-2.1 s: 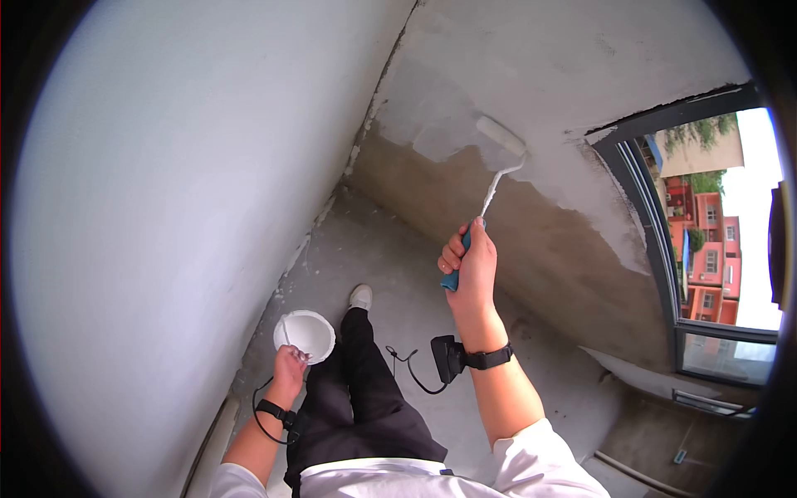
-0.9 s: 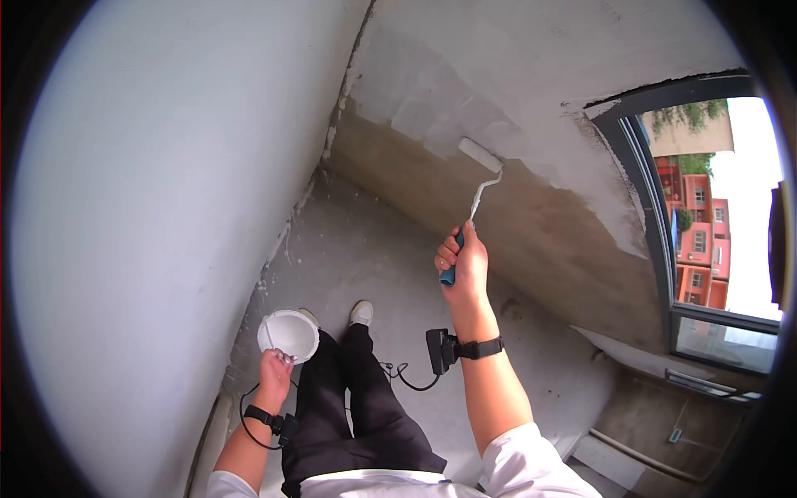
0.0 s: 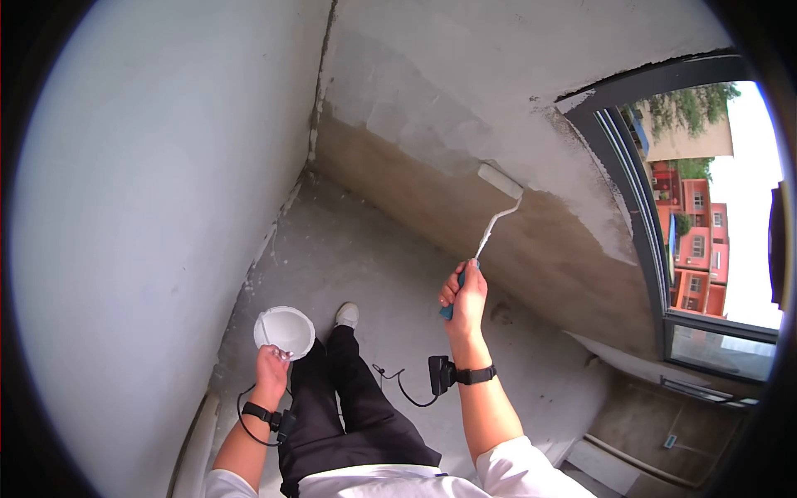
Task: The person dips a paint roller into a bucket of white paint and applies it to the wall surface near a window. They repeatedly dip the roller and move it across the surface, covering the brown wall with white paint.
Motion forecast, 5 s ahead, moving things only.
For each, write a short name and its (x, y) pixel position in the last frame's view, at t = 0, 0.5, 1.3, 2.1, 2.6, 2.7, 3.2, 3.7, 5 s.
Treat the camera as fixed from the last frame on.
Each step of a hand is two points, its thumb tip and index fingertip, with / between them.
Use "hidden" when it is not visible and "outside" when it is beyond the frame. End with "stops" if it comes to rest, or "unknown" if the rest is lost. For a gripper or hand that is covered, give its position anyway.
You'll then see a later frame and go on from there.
paint roller with blue handle: (487, 233) (518, 234) (483, 241) (493, 229) (502, 227) (493, 230) (508, 232) (499, 241) (445, 133)
small white paint bucket: (284, 332) (289, 340) (295, 343) (286, 349) (281, 356) (279, 362) (261, 416) (240, 464) (230, 372)
left hand: (271, 346)/(273, 353) (279, 350)/(280, 356) (284, 356)/(285, 363) (277, 362)/(279, 368) (269, 370)/(271, 377) (267, 374)/(270, 381) (229, 430)/(236, 439) (180, 479)/(200, 489) (205, 375)/(212, 387)
right hand: (474, 259)/(460, 272) (505, 268)/(490, 282) (472, 262)/(460, 276) (484, 256)/(469, 270) (488, 254)/(473, 268) (483, 249)/(469, 265) (499, 251)/(485, 266) (511, 282)/(508, 282) (474, 183)/(483, 192)

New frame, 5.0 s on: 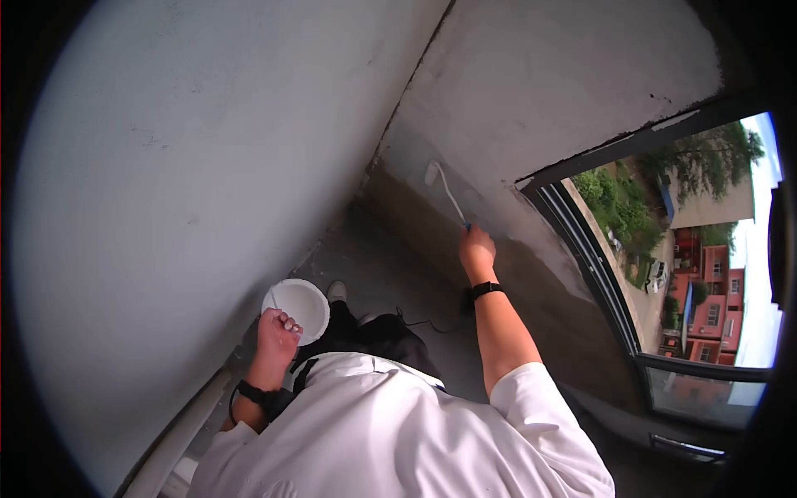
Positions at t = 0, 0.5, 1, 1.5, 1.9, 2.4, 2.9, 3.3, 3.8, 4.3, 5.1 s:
paint roller with blue handle: (451, 197) (503, 255) (457, 207) (421, 171) (427, 178) (458, 210) (427, 181) (453, 203) (453, 198) (494, 243) (488, 220)
small white paint bucket: (295, 311) (301, 293) (295, 284) (288, 287) (286, 290) (280, 291) (283, 295) (294, 291) (297, 289) (305, 289) (308, 283)
left hand: (277, 310)/(279, 319) (291, 288)/(290, 296) (292, 275)/(291, 285) (290, 281)/(288, 289) (287, 283)/(285, 291) (278, 284)/(277, 291) (278, 287)/(277, 294) (286, 285)/(284, 291) (289, 285)/(287, 291) (291, 284)/(290, 291) (296, 275)/(294, 284)
right hand: (464, 229)/(470, 235) (505, 287)/(510, 295) (463, 242)/(465, 249) (435, 198)/(445, 206) (440, 209)/(447, 216) (468, 247)/(475, 255) (439, 204)/(443, 217) (466, 232)/(468, 244) (464, 227)/(467, 241) (496, 273)/(496, 288) (497, 251)/(503, 263)

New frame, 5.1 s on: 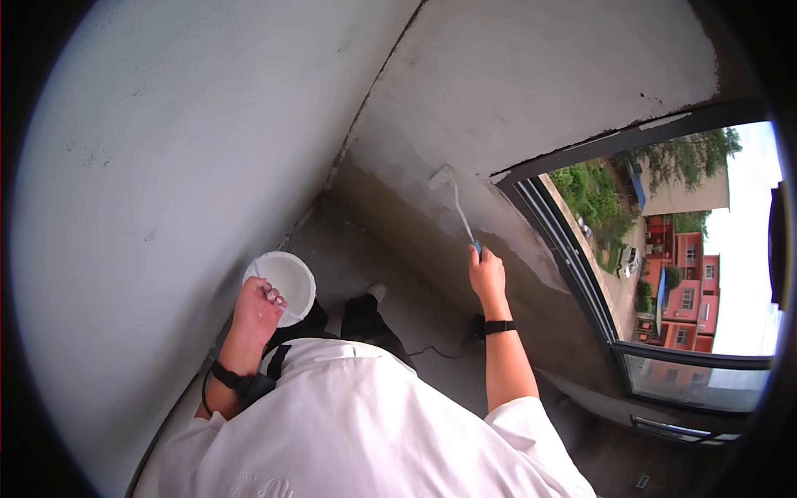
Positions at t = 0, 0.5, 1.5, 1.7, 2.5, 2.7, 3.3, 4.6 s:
paint roller with blue handle: (462, 214) (490, 253) (503, 252) (529, 285) (540, 327) (547, 326) (527, 324) (346, 374)
small white paint bucket: (278, 288) (282, 284) (297, 287) (303, 291) (377, 354) (379, 364) (401, 384) (339, 405)
left hand: (265, 280)/(264, 289) (268, 275)/(267, 285) (282, 277)/(280, 286) (288, 280)/(286, 289) (331, 344)/(341, 361) (334, 365)/(347, 376) (366, 392)/(375, 400) (307, 408)/(324, 407)
right hand: (472, 246)/(479, 258) (491, 285)/(491, 298) (506, 285)/(505, 300) (529, 314)/(528, 327) (528, 350)/(519, 356) (534, 344)/(526, 351) (519, 339)/(512, 350) (375, 376)/(384, 367)

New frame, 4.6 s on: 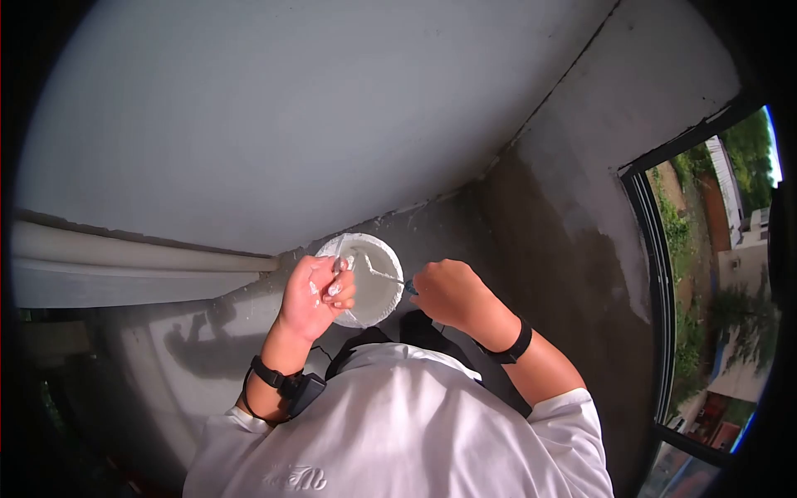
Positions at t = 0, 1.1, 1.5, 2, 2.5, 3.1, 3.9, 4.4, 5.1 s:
paint roller with blue handle: (385, 278) (391, 284) (385, 286) (402, 298) (434, 292) (512, 287) (538, 319) (536, 322) (541, 326)
small white paint bucket: (359, 280) (340, 283) (348, 287) (343, 291) (402, 277) (509, 268) (562, 294) (568, 300) (570, 311)
left hand: (321, 256)/(340, 269) (321, 263)/(332, 277) (320, 261)/(333, 275) (323, 260)/(336, 278) (358, 229)/(375, 252) (468, 225)/(482, 248) (543, 229)/(544, 259) (553, 234)/(555, 265) (559, 245)/(559, 274)
right hand: (416, 299)/(432, 295) (430, 301)/(447, 302) (417, 308)/(433, 304) (449, 333)/(456, 318) (474, 330)/(477, 315) (540, 328)/(543, 315) (554, 365)/(559, 349) (552, 370)/(559, 353) (556, 373)/(562, 357)

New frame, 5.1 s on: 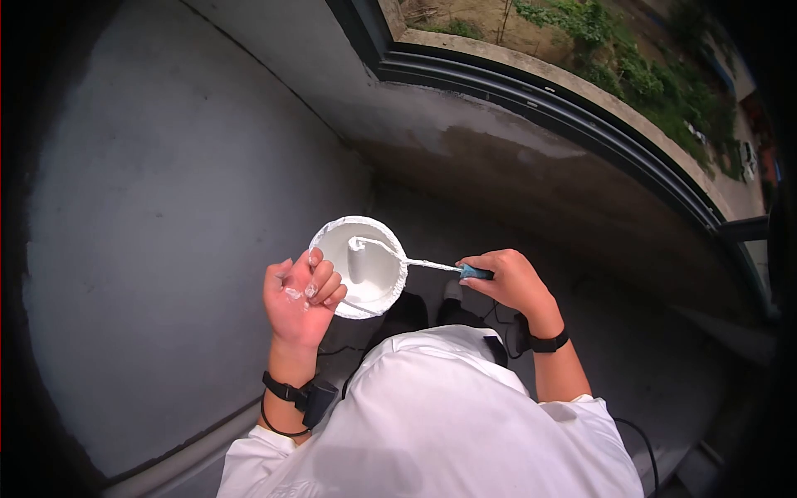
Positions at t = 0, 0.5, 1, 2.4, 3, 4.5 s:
paint roller with blue handle: (413, 263) (419, 261) (419, 257) (392, 234) (380, 237) (405, 203)
small white paint bucket: (357, 266) (364, 269) (362, 271) (315, 253) (255, 235) (296, 227)
left hand: (288, 259)/(309, 266) (288, 261)/(311, 267) (289, 259)/(312, 267) (307, 205)/(345, 224) (254, 200)/(266, 218) (274, 223)/(285, 230)
right hand: (467, 281)/(464, 265) (473, 282)/(468, 266) (476, 275)/(472, 256) (450, 286)/(450, 277) (413, 271)/(423, 259) (426, 238)/(440, 241)

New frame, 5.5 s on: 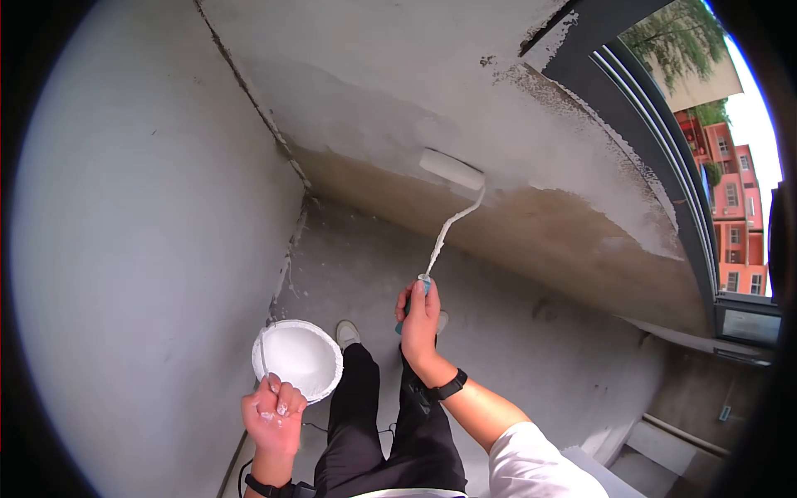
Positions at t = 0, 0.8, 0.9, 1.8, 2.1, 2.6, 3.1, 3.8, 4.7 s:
paint roller with blue handle: (442, 237) (435, 239) (437, 239) (440, 240) (434, 240) (407, 222) (393, 223) (441, 230) (494, 260)
small white paint bucket: (298, 361) (302, 364) (303, 364) (301, 366) (296, 369) (289, 372) (282, 374) (283, 373) (308, 378)
left hand: (258, 389)/(275, 391) (260, 389)/(273, 393) (260, 388)/(273, 394) (265, 392)/(278, 397) (264, 392)/(275, 397) (264, 395)/(276, 401) (263, 399)/(273, 402) (264, 394)/(274, 400) (283, 400)/(292, 406)
right hand: (418, 280)/(408, 291) (418, 281)/(408, 294) (419, 284)/(408, 296) (422, 280)/(410, 291) (420, 279)/(410, 290) (391, 267)/(380, 280) (383, 251)/(376, 265) (427, 270)/(416, 285) (475, 301)/(461, 315)

